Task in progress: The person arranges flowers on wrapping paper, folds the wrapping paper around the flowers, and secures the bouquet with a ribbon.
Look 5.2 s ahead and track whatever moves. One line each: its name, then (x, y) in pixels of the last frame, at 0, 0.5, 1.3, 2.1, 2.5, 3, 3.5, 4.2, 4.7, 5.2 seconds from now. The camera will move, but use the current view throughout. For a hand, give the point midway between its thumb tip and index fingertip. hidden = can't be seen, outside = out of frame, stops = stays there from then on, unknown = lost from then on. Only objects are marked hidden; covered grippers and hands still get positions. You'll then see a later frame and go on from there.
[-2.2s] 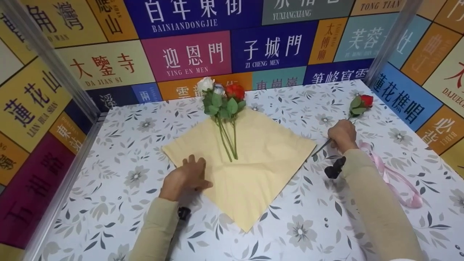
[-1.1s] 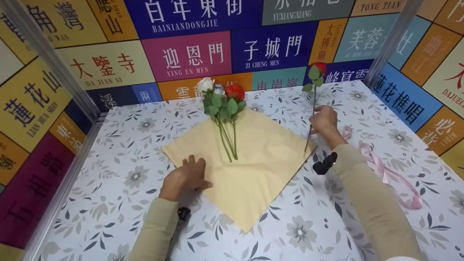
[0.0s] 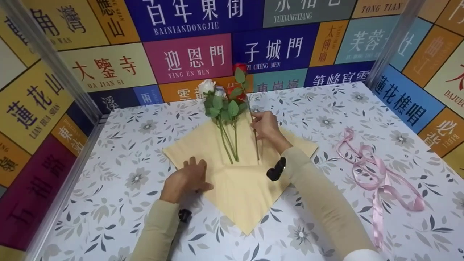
single red rose with long stem: (248, 106) (236, 109) (234, 114) (233, 115) (233, 115) (233, 115) (233, 115) hidden hidden hidden
yellow and green wrapping paper: (241, 165) (241, 165) (241, 165) (241, 165) (241, 165) (241, 164) (241, 148) (238, 143) stops
left hand: (212, 176) (212, 177) (212, 176) (209, 177) (211, 176) (209, 178) (206, 170) (198, 153) (198, 158) (201, 163)
right hand: (254, 115) (244, 117) (240, 122) (246, 125) (250, 152) (268, 185) (274, 163) (267, 134) (260, 134) (224, 154)

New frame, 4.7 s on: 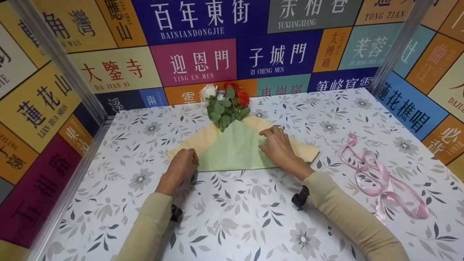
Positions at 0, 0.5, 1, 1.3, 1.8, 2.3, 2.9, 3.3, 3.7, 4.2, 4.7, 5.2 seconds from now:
right hand: (262, 137) (226, 156) (210, 163) (210, 164) (210, 159) (221, 149) (242, 148) (259, 146) (276, 146) (303, 146) (305, 145) (262, 151)

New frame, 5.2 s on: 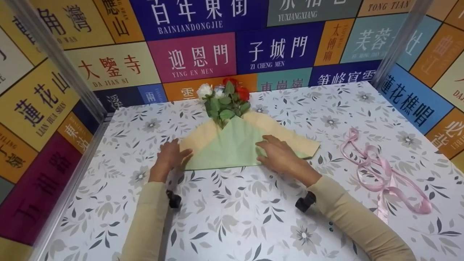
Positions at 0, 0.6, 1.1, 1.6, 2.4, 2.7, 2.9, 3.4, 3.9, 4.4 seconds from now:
yellow and green wrapping paper: (241, 142) (241, 142) (243, 141) (243, 140) (247, 141) (246, 141) (248, 139) (250, 139) stops
left hand: (189, 142) (186, 152) (189, 130) (181, 112) (218, 124) (221, 136) (235, 133) (241, 152) (235, 160) (229, 154)
right hand: (262, 148) (248, 158) (248, 158) (250, 156) (259, 137) (256, 140) (257, 138) (243, 134) (230, 145) unknown

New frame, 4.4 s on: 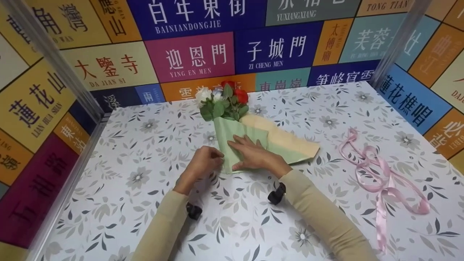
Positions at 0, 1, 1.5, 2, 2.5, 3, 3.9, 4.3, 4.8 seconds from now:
left hand: (227, 155) (226, 144) (226, 141) (225, 141) (225, 141) (225, 144) (227, 138) stops

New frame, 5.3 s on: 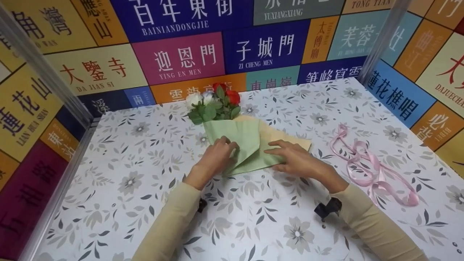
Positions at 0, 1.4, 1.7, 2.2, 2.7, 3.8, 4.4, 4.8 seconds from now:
yellow and green wrapping paper: (244, 144) (243, 142) (236, 141) (230, 139) (225, 140) (220, 142) stops
left hand: (240, 150) (246, 165) (246, 164) (240, 166) (235, 178) (245, 161) stops
right hand: (272, 156) (281, 133) (263, 125) (256, 127) (244, 136) (244, 148) (242, 152) (245, 148)

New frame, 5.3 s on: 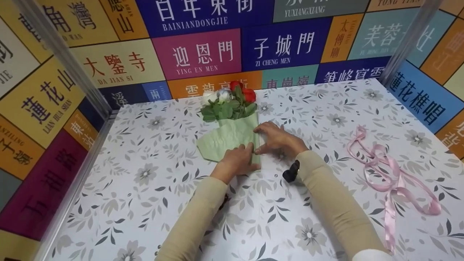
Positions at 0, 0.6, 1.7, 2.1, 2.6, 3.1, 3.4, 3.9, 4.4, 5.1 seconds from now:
yellow and green wrapping paper: (233, 139) (234, 140) (234, 140) (234, 141) (234, 141) (234, 141) (233, 141) (234, 141) (232, 141) (213, 142)
bunch of white, blue and red roses: (228, 107) (228, 107) (228, 107) (228, 107) (228, 107) (228, 107) (228, 107) (228, 107) (228, 107) (214, 110)
left hand: (260, 155) (259, 153) (259, 155) (259, 155) (259, 156) (258, 156) (258, 151) (258, 150) (255, 149) (234, 152)
right hand: (259, 138) (258, 126) (267, 116) (264, 116) (260, 119) (261, 117) (260, 120) (258, 126) (256, 126) (244, 139)

